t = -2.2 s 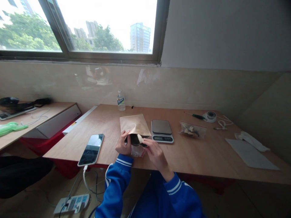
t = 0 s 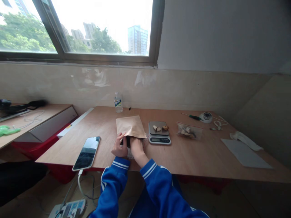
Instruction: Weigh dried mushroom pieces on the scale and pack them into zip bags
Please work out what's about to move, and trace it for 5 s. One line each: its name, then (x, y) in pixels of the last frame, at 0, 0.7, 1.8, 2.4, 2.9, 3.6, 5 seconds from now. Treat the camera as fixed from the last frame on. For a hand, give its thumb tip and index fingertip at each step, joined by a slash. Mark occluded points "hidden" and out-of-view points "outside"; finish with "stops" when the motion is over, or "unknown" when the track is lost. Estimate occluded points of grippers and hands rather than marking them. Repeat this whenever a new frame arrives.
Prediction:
handful of brown dried mushroom pieces: hidden (132, 143) (160, 131) (160, 126) (160, 127) hidden hidden
right hand: (132, 139)/(129, 139) (133, 148)/(131, 142) (165, 133)/(161, 130) (166, 128)/(162, 125) (160, 139)/(153, 139) (130, 141)/(127, 136) (134, 137)/(130, 134)

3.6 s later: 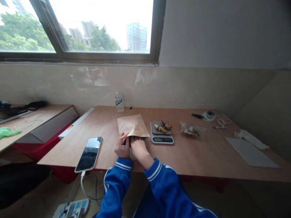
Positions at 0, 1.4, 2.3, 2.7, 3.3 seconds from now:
dark dried mushroom pieces: hidden hidden (134, 144) (143, 142) (159, 129)
right hand: (132, 141)/(129, 136) (136, 137)/(132, 134) (135, 145)/(130, 142) (145, 144)/(143, 140) (158, 130)/(157, 124)

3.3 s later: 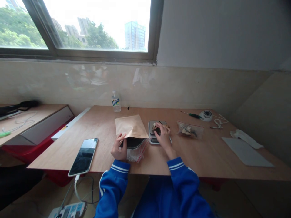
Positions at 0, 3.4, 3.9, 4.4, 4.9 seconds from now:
small bunch of dried mushroom pieces: hidden hidden (128, 143) (161, 138) (166, 131)

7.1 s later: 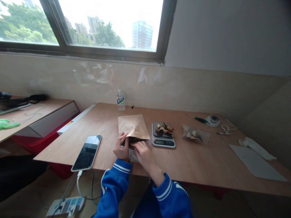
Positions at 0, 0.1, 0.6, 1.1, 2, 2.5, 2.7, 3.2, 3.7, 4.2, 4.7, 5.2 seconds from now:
brown dried mushroom piece: (132, 145) (134, 144) (139, 145) (169, 136) hidden hidden hidden hidden hidden hidden hidden hidden
curled dried mushroom piece: hidden hidden hidden hidden (178, 127) (178, 127) (176, 125) (177, 127) (172, 126) (167, 126) hidden hidden
right hand: (135, 148)/(129, 145) (138, 147)/(131, 144) (144, 147)/(138, 142) (172, 139)/(170, 135) (180, 137)/(177, 137) (179, 130)/(174, 131) (178, 126)/(174, 124) (180, 126)/(179, 125) (178, 125)/(175, 125) (179, 126)/(174, 125) (176, 134)/(171, 128) (175, 131)/(174, 130)

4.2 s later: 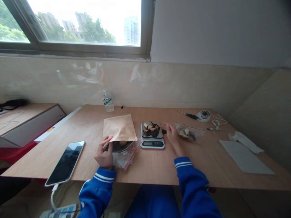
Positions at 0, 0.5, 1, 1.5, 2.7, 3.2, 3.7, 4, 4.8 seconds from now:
dark dried mushroom piece: (164, 131) (165, 131) (167, 131) (171, 128) (159, 136) stops
left hand: (111, 142)/(110, 139) (113, 141)/(112, 138) (113, 141)/(112, 138) (113, 141)/(112, 138) (113, 141)/(112, 138) (113, 141)/(112, 138) (113, 141)/(112, 138) (113, 142)/(112, 138) (119, 152)/(124, 151)
right hand: (167, 126)/(163, 124) (166, 134)/(161, 128) (165, 131)/(164, 129) (165, 126)/(167, 127) (166, 127)/(164, 136) (166, 127)/(166, 138) (167, 127)/(164, 137) (167, 127)/(167, 139) (170, 127)/(168, 138)

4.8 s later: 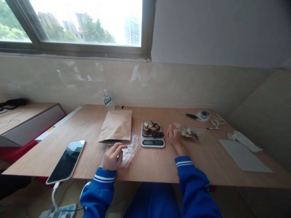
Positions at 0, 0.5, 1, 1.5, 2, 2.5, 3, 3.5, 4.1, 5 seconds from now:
clear zip bag with red seal: (129, 150) (132, 149) (147, 173) (126, 161) (134, 165) (136, 167) (137, 169) (131, 170) (130, 170) (128, 168)
dark dried mushroom piece: (160, 134) (160, 134) (160, 134) (160, 134) (160, 135) (153, 141) (142, 152) hidden hidden hidden
clump of tan and dark mushroom pieces: hidden hidden hidden hidden hidden hidden (148, 136) (148, 134) (152, 132) (124, 158)
left hand: (119, 150)/(125, 149) (130, 156)/(131, 157) (144, 172)/(141, 175) (123, 159)/(120, 162) (133, 161)/(129, 169) (136, 162)/(132, 171) (134, 162)/(134, 168) (128, 162)/(128, 168) (125, 163)/(126, 168) (121, 161)/(123, 166)
right hand: (170, 126)/(168, 138) (179, 142)/(170, 151) (148, 170)/(148, 175) (158, 157)/(156, 152) (156, 134)/(161, 133) unknown

